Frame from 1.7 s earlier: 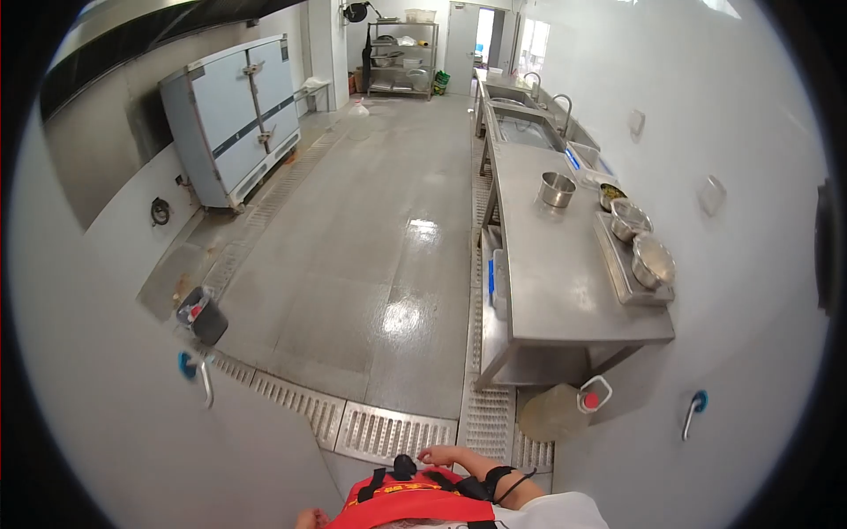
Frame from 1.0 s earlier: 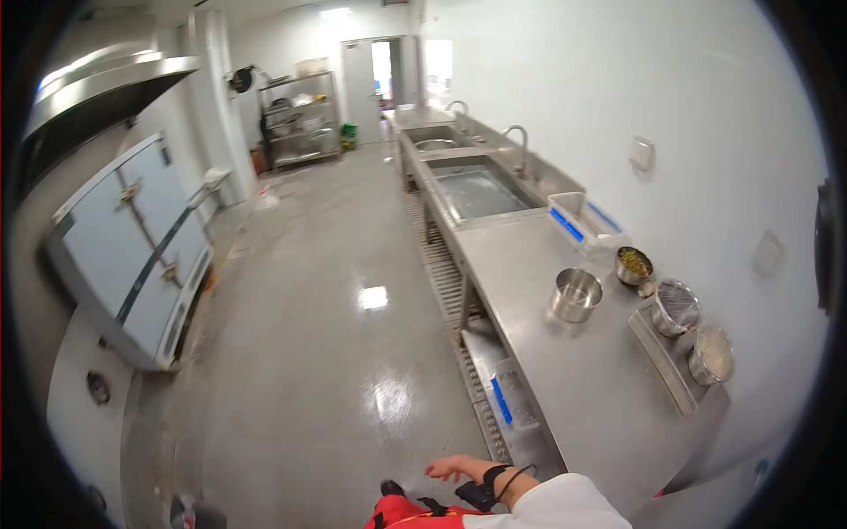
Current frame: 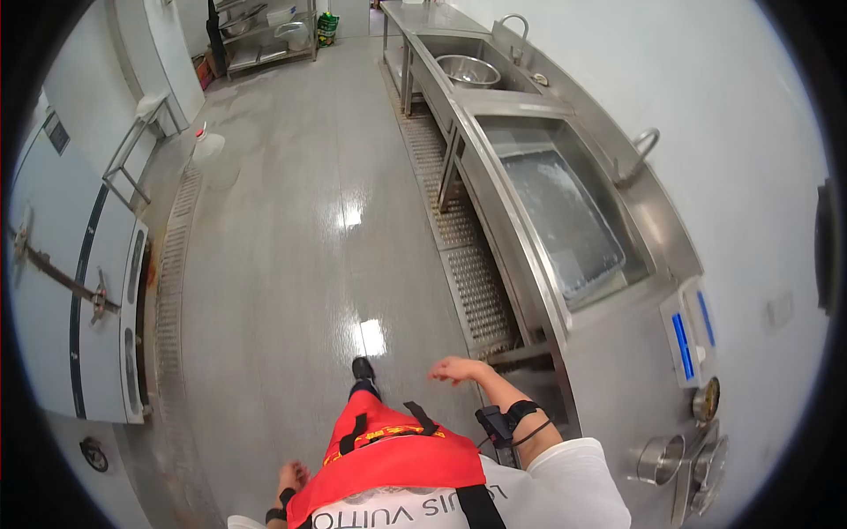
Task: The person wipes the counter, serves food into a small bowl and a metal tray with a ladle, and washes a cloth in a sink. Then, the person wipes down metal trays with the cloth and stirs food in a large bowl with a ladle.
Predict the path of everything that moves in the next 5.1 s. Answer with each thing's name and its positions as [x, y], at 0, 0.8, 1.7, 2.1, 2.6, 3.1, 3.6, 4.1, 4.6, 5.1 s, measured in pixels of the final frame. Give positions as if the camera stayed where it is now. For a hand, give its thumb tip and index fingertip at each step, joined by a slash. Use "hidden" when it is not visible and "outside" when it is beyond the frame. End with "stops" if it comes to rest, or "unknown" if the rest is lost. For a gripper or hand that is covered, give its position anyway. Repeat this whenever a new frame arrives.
beige cloth with dark trim: [540, 79] [540, 79] [540, 79] [540, 79] [542, 89] [545, 90] [513, 171] [503, 174] [511, 132] [514, 173]
left hand: [295, 459]/[299, 462] [293, 165]/[295, 168] [362, 75]/[364, 81] [362, 73]/[361, 81] [397, 63]/[394, 70] [404, 62]/[402, 70] [448, 56]/[447, 67] [509, 106]/[510, 120] [518, 144]/[518, 156] [518, 151]/[507, 163]
right hand: [432, 375]/[430, 376] [499, 105]/[500, 106] [522, 73]/[527, 75] [521, 71]/[528, 75] [532, 89]/[539, 93] [551, 87]/[554, 87] [507, 172]/[519, 183] [511, 179]/[515, 189] [503, 122]/[512, 127] [525, 193]/[531, 207]

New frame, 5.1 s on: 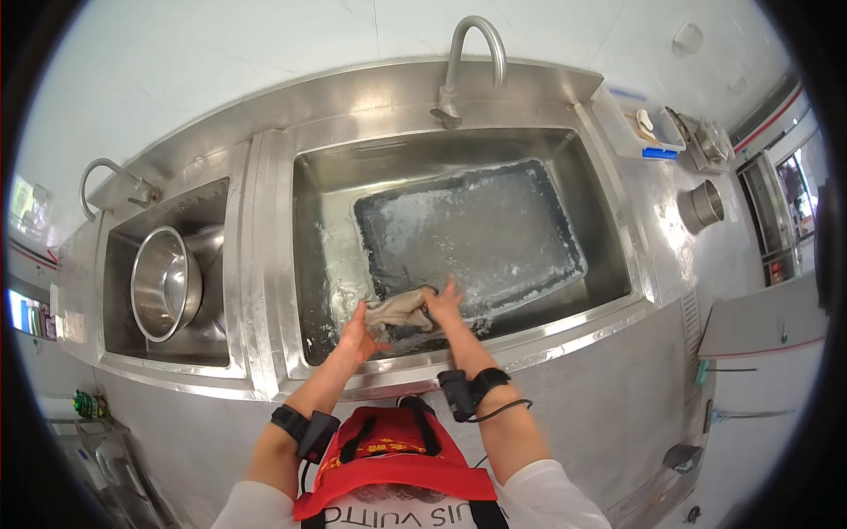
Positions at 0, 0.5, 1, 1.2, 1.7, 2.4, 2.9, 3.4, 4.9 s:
beige cloth with dark trim: [400, 312] [372, 301] [398, 289] [398, 286] [406, 289] [389, 273] [391, 264] [427, 257] [416, 294]
left hand: [364, 300]/[368, 311] [373, 294]/[388, 291] [353, 292]/[336, 265] [375, 315]/[384, 295] [385, 291]/[385, 288] [380, 256]/[379, 262] [349, 239]/[347, 239] [383, 269]/[383, 267] [407, 277]/[425, 278]
right hand: [423, 292]/[440, 283] [343, 328]/[351, 317] [455, 305]/[450, 289] [411, 322]/[406, 304] [418, 267]/[413, 258] [408, 286]/[404, 274] [448, 248]/[446, 240] [467, 282]/[464, 277] [437, 272]/[413, 265]

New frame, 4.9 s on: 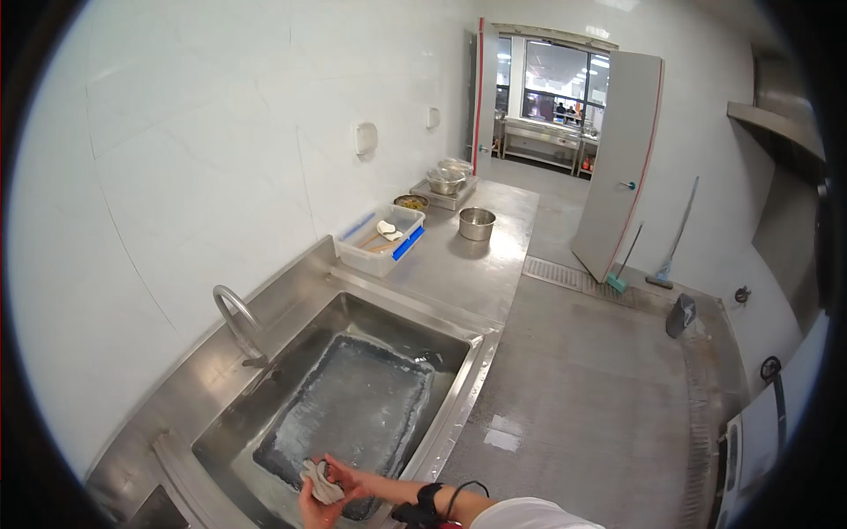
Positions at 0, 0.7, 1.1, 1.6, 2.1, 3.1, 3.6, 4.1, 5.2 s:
beige cloth with dark trim: [322, 481] [313, 465] [314, 489] [325, 502] hidden hidden hidden hidden [577, 367]
left hand: [306, 476]/[319, 469] [343, 481]/[344, 482] [310, 482]/[322, 490] [328, 500]/[334, 510] [334, 502]/[326, 491] [343, 510]/[341, 510] [337, 509]/[328, 493] [337, 508]/[331, 495] [575, 355]/[579, 349]
right hand: [320, 460]/[308, 467] [305, 469]/[311, 463] [337, 495]/[309, 462] [331, 502]/[321, 495] [340, 505]/[335, 500] [333, 502]/[323, 498] [341, 506]/[345, 500] [339, 520]/[339, 516] [583, 365]/[575, 363]

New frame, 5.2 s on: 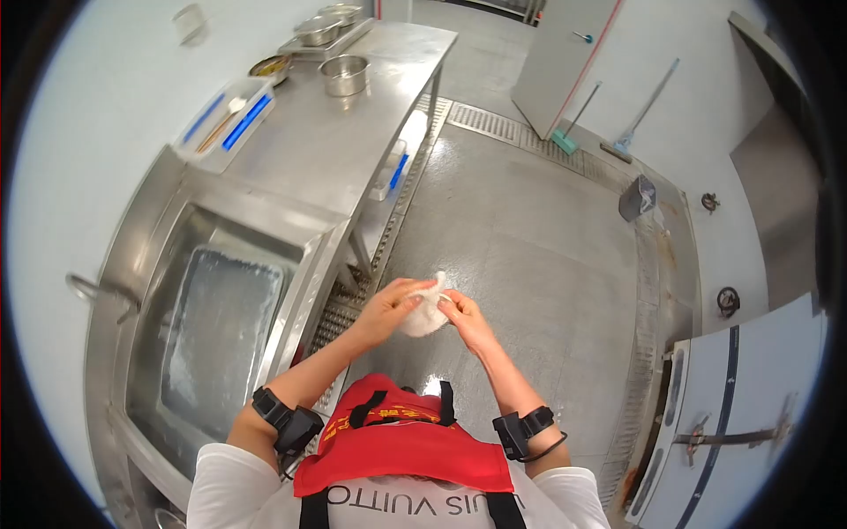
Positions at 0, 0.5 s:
beige cloth with dark trim: [426, 308] [520, 198]
left hand: [414, 297]/[427, 284] [504, 199]/[514, 170]
right hand: [442, 302]/[433, 295] [513, 200]/[504, 201]

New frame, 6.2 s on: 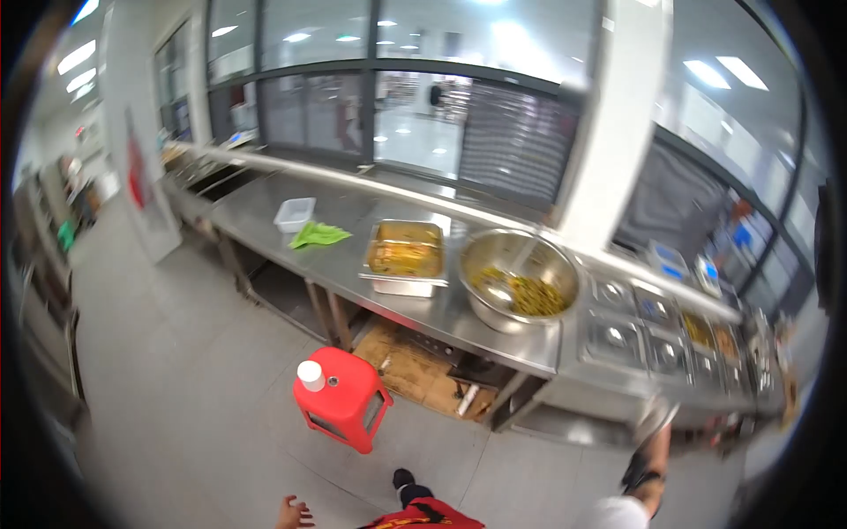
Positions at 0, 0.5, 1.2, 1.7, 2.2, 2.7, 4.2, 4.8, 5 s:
beige cloth with dark trim: [654, 418] [491, 396] [282, 315] [250, 243] [253, 231] [227, 213] [196, 206] [189, 204] [183, 198]

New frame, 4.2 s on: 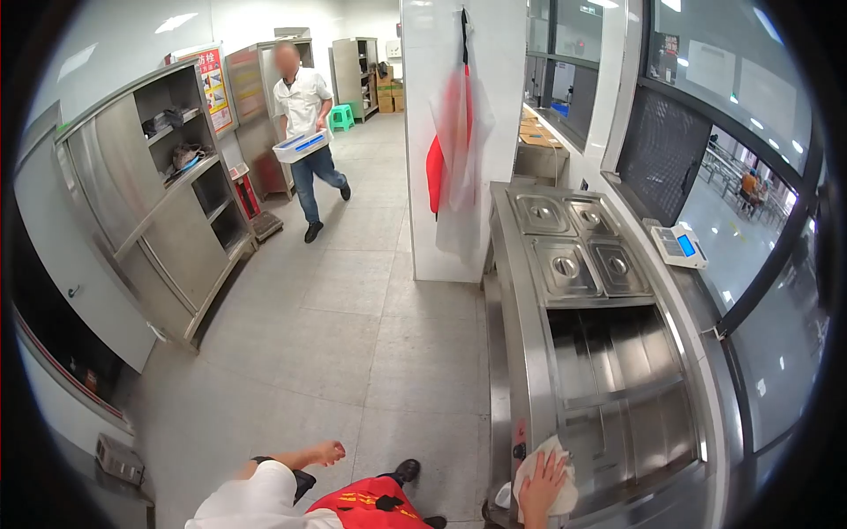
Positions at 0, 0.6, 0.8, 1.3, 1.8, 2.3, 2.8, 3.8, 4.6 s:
beige cloth with dark trim: [545, 479] [539, 438] [536, 368] [528, 293] [519, 245] [542, 360] [546, 388] outside hidden
left hand: [346, 456]/[345, 456] [290, 417]/[290, 421] [317, 381]/[317, 384] [356, 308]/[356, 314] [387, 255]/[386, 261] [420, 256]/[418, 260] [442, 279]/[441, 283] outside unknown
right hand: [525, 481]/[542, 457] [525, 433]/[544, 416] [523, 386]/[537, 368] [514, 297]/[521, 279] [504, 239]/[513, 228] [520, 352]/[543, 345] [539, 373]/[555, 372] outside unknown

